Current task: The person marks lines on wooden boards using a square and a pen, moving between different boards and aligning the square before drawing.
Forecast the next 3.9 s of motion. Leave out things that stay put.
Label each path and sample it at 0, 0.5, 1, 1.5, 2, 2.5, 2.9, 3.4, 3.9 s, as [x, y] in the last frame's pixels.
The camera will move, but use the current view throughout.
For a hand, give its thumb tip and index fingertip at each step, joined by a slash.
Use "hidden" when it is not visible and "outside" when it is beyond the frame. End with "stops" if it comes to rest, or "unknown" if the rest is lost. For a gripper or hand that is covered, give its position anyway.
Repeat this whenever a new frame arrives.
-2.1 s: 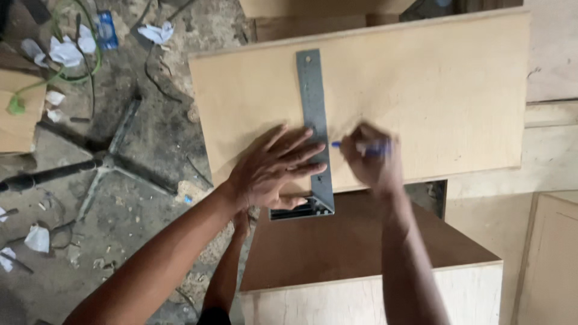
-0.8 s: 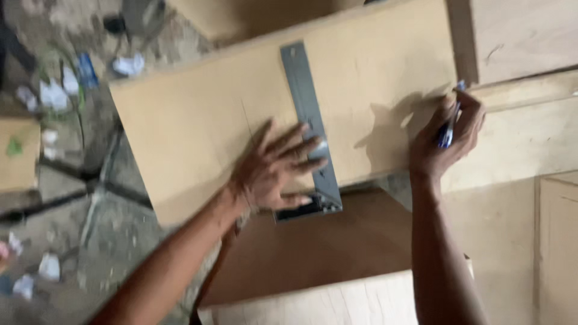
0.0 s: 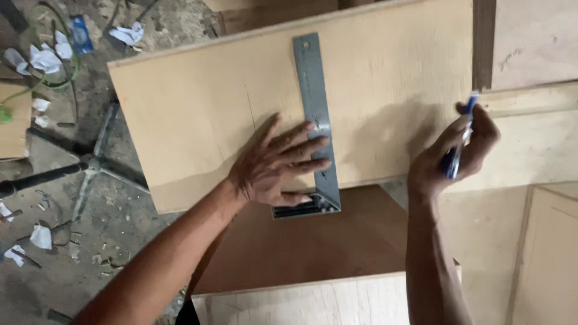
steel try square with black handle: [317, 125] [315, 127] [312, 127] [313, 124] [305, 133] [208, 150] outside outside outside
blue ballpoint pen: [461, 137] [351, 114] [357, 153] [360, 151] [402, 157] [378, 139] [372, 139] [380, 110] outside
left hand: [310, 201]/[332, 161] [306, 200]/[329, 163] [304, 205]/[328, 164] [306, 203]/[327, 162] [296, 201]/[314, 165] [191, 247]/[205, 212] outside outside outside
right hand: [461, 122]/[467, 110] [337, 99]/[339, 99] [339, 140]/[343, 148] [343, 135]/[349, 145] [388, 129]/[392, 122] [372, 129]/[384, 123] [367, 128]/[382, 119] [378, 102]/[391, 99] outside

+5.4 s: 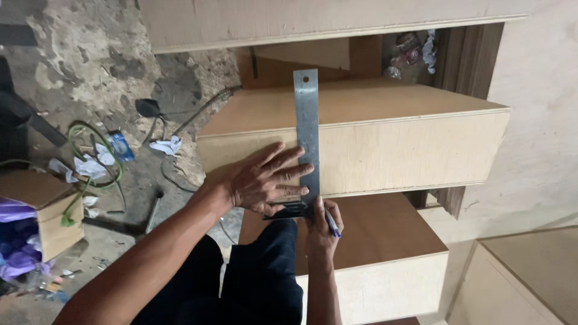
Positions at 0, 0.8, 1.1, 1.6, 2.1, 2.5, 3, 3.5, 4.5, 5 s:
steel try square with black handle: [308, 144] [309, 142] [309, 143] [311, 143] [310, 145] [313, 142] [316, 141] [385, 138] [363, 138] [365, 136]
blue ballpoint pen: [330, 219] [351, 184] [342, 178] [343, 209] [347, 195] [353, 160] [359, 192] [436, 233] [380, 220] [386, 221]
left hand: [283, 208]/[310, 192] [283, 207]/[309, 190] [283, 206]/[312, 190] [284, 207]/[310, 190] [286, 208]/[311, 192] [290, 206]/[314, 190] [291, 207]/[316, 191] [361, 200]/[390, 184] [350, 201]/[373, 176] [354, 199]/[376, 176]
right hand: [322, 200]/[318, 205] [340, 174]/[343, 167] [330, 170]/[333, 161] [332, 197]/[329, 194] [333, 180]/[329, 179] [340, 156]/[336, 156] [343, 188]/[343, 184] [436, 223]/[430, 223] [371, 200]/[371, 197] [375, 200]/[374, 198]

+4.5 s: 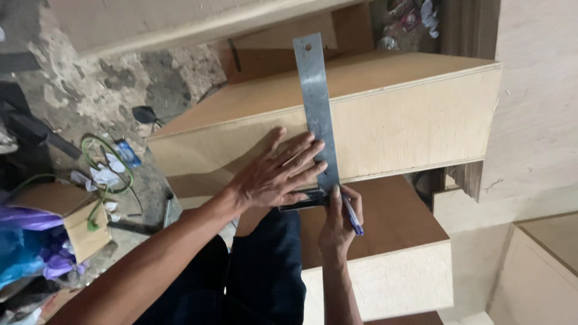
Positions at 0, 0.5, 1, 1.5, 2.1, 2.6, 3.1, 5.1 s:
steel try square with black handle: [320, 122] [323, 119] [337, 114] [338, 112] [338, 114] [338, 114] [340, 113] outside
blue ballpoint pen: [350, 212] [358, 212] [371, 208] [371, 206] [372, 206] [388, 173] [388, 162] [348, 71]
left hand: [310, 193]/[327, 164] [314, 190]/[331, 163] [326, 189]/[345, 157] [329, 187]/[347, 155] [329, 188]/[348, 157] [327, 187]/[345, 155] [328, 187]/[347, 155] [139, 20]/outside
right hand: [339, 190]/[341, 187] [344, 189]/[344, 187] [357, 184]/[355, 184] [357, 182]/[356, 182] [358, 182]/[355, 182] [372, 161]/[376, 156] [372, 146]/[373, 147] [348, 46]/[354, 42]

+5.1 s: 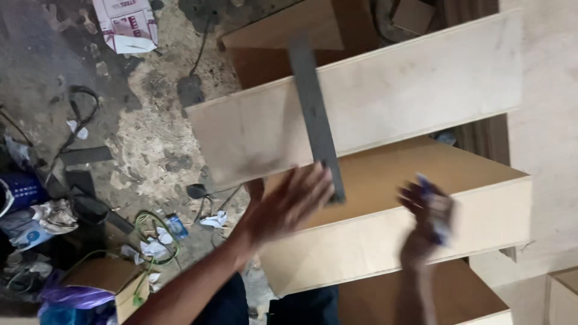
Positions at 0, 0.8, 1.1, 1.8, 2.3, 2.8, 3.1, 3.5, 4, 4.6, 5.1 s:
steel try square with black handle: [317, 122] [290, 99] [295, 96] [293, 95] [293, 94] [291, 87] [293, 91] [295, 89] [295, 92] [335, 85] [385, 69]
blue ballpoint pen: [432, 210] [332, 185] [337, 181] [335, 183] [335, 184] [363, 172] [334, 121] [340, 123] [336, 88] [486, 139] [455, 131]
left hand: [277, 177]/[320, 174] [289, 171]/[303, 141] [293, 168]/[306, 136] [291, 166]/[304, 135] [289, 165]/[301, 135] [289, 162]/[306, 129] [293, 165]/[306, 130] [293, 165]/[309, 131] [293, 166]/[307, 131] [328, 155]/[345, 123] [377, 150]/[396, 114]
right hand: [434, 198]/[430, 186] [314, 161]/[320, 165] [319, 159]/[323, 164] [319, 159]/[321, 163] [318, 161]/[320, 165] [347, 152]/[360, 147] [318, 107]/[321, 104] [324, 113]/[324, 119] [324, 87]/[322, 89] [477, 122]/[473, 126] [446, 118]/[439, 118]

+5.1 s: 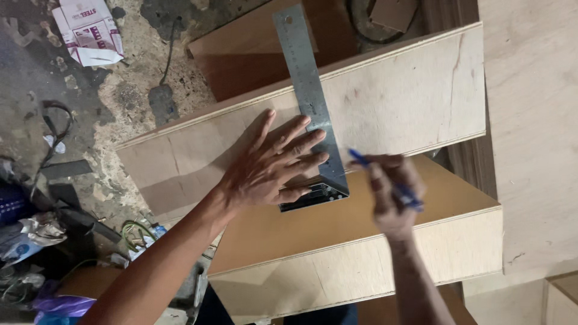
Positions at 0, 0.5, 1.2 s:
blue ballpoint pen: [385, 180] [357, 188] [359, 190]
right hand: [374, 165]/[370, 163] [344, 182]/[348, 168] [347, 185]/[350, 170]

